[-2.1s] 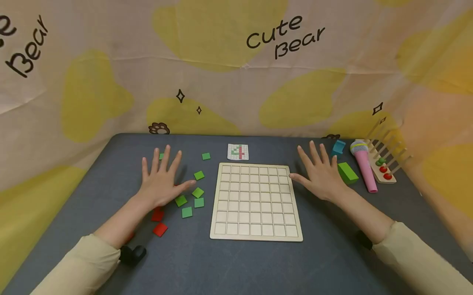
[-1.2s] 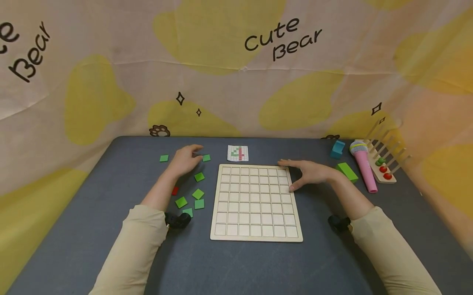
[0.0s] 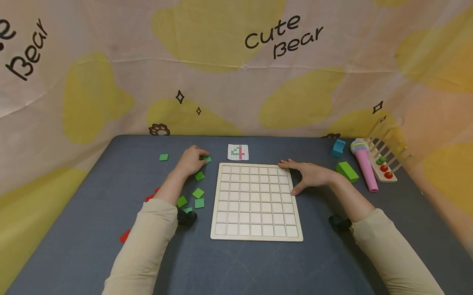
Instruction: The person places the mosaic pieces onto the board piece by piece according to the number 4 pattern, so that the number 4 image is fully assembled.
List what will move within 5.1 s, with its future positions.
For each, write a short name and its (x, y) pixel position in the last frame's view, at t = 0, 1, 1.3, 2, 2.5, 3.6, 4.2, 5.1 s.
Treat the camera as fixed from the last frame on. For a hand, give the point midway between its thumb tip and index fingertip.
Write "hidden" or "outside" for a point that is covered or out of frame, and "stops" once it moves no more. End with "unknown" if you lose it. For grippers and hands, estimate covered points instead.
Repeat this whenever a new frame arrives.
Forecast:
mint green square tile: (208, 159) (219, 150) (234, 152) (263, 161) (265, 167) stops
left hand: (205, 158) (219, 150) (234, 151) (261, 160) (262, 165) (263, 168) (255, 160) (169, 139)

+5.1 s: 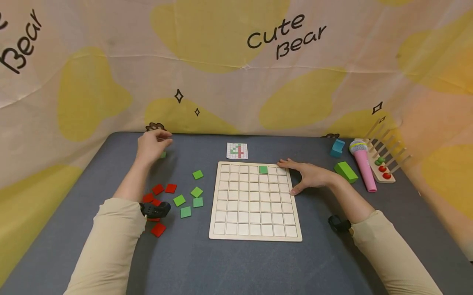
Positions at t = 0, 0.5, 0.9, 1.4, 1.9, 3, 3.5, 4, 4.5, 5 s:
mint green square tile: (163, 155) (163, 155) (163, 155) (162, 158) (159, 159) (218, 149) (244, 159) (256, 171) (255, 177) (255, 178)
left hand: (168, 137) (153, 148) (156, 152) (158, 156) (156, 159) (214, 148) (241, 158) (253, 170) (252, 174) (252, 175)

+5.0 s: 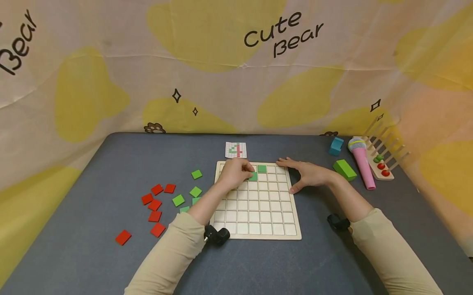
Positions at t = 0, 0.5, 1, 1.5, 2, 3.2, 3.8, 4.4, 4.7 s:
lime green square tile: (197, 174) (197, 174) (197, 174) (197, 174) (197, 174) (197, 174) (196, 174) (199, 171) (211, 168)
left hand: (251, 174) (251, 174) (249, 174) (231, 167) (201, 167) (194, 173) (193, 174) (195, 170) (206, 167)

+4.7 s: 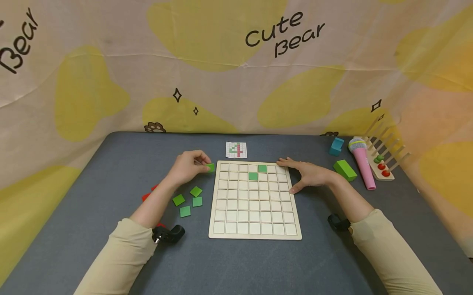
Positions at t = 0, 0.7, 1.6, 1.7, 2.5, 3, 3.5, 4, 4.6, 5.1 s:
lime green square tile: (211, 167) (236, 174) (244, 183) stops
left hand: (207, 167) (233, 172) (240, 181) (240, 182) (240, 182) (225, 170) (198, 171) (193, 189) (194, 193) (193, 193)

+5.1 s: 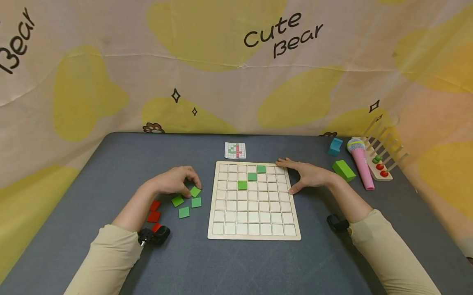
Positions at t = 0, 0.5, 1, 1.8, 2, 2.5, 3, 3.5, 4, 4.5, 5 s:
lime green square tile: (195, 192) (195, 186) (208, 178) (230, 189) (232, 192) stops
left hand: (192, 194) (191, 186) (206, 177) (227, 189) (230, 191) (231, 193) (231, 194) (230, 193) (223, 186) (205, 187) (194, 197)

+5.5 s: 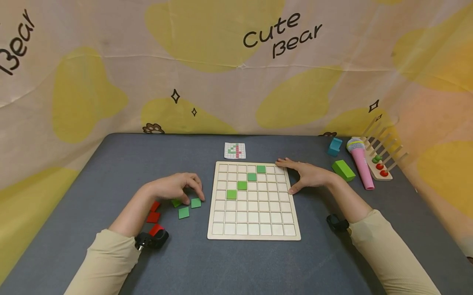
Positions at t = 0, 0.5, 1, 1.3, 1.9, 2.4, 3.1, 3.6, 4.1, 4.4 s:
mint green square tile: (196, 203) (196, 202) (197, 196) (200, 193) (213, 183) (225, 194) (231, 202) stops
left hand: (192, 203) (192, 205) (193, 198) (196, 193) (210, 184) (222, 193) (228, 201) stops

